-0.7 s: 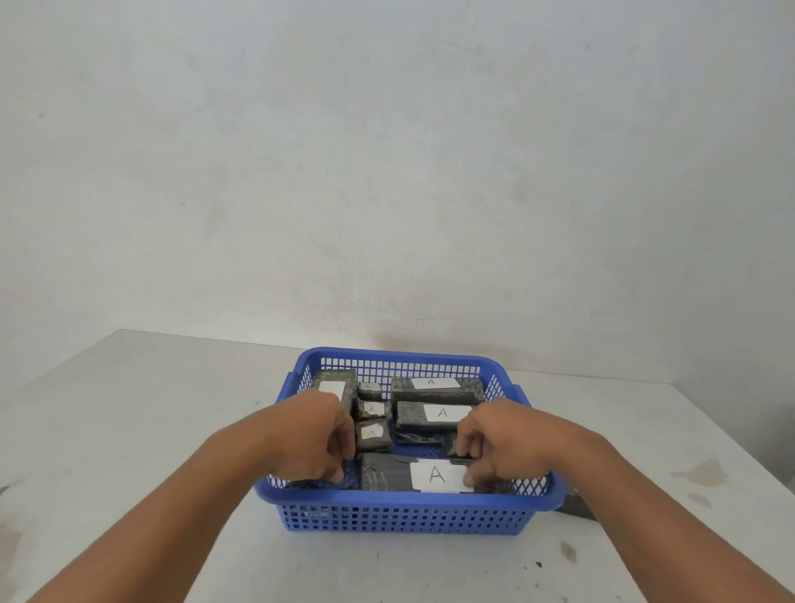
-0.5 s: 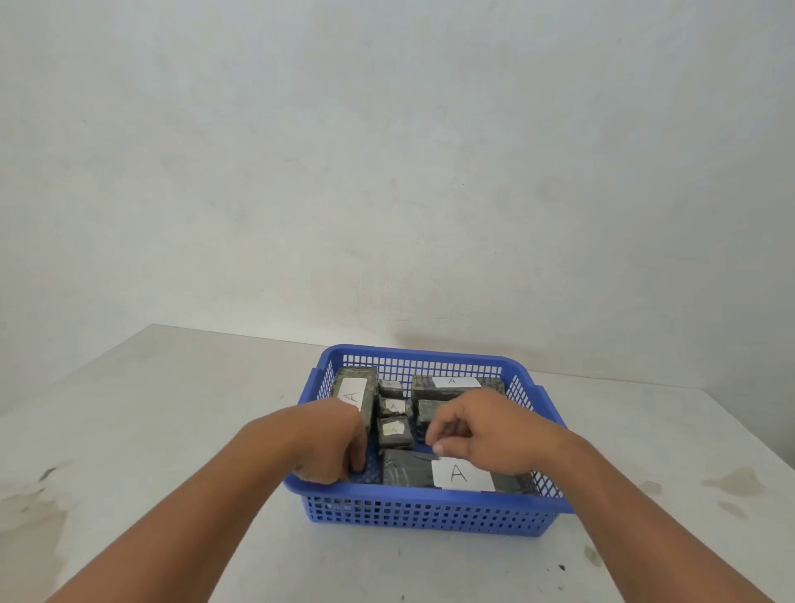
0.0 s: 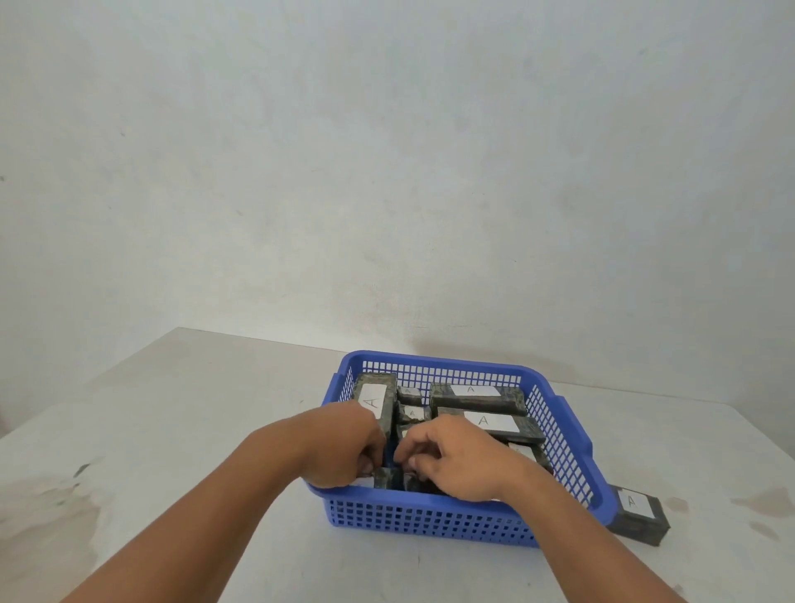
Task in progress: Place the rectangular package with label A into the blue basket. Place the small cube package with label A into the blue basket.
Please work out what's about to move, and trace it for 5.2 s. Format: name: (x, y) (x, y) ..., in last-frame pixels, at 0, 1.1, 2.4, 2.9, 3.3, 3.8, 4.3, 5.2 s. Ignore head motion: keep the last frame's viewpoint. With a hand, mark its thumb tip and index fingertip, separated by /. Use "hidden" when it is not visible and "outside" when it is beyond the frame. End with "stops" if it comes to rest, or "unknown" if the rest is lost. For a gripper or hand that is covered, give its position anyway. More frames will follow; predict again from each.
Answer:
small dark wrapped rectangular package labeled A: (370, 480) (416, 395) (369, 473) (367, 479) (369, 479) (374, 483) stops
small dark cube package labeled A: (637, 515) (637, 515) (637, 515) (637, 515) (637, 515) (637, 515) (636, 514) (468, 435)
left hand: (367, 450)/(380, 462) (410, 388)/(422, 373) (370, 451)/(371, 440) (335, 451)/(351, 446) (340, 439)/(352, 441) (439, 427)/(444, 429) (483, 426)/(487, 420) (429, 436)/(433, 424)
right hand: (411, 454)/(392, 458) (420, 399)/(408, 418) (397, 487)/(393, 463) (396, 481)/(391, 462) (455, 400)/(444, 399) (576, 406)/(569, 402) (639, 526)/(610, 482) (473, 448)/(461, 415)

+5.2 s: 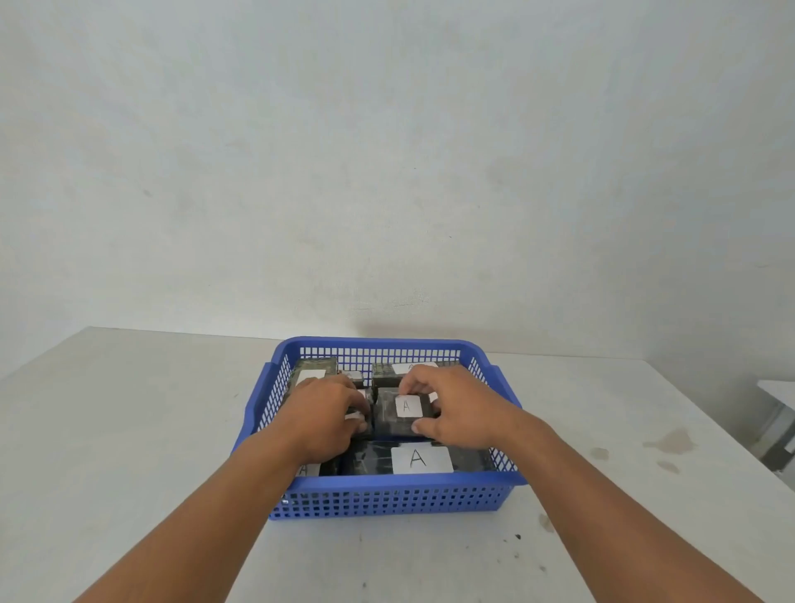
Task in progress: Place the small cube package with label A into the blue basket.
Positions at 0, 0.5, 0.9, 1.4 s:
left hand: (368, 417)/(373, 405) (368, 416)/(373, 407) (374, 419)/(377, 411) (322, 390)/(313, 367)
right hand: (411, 424)/(399, 393) (405, 433)/(392, 403) (408, 429)/(400, 405) (480, 402)/(461, 378)

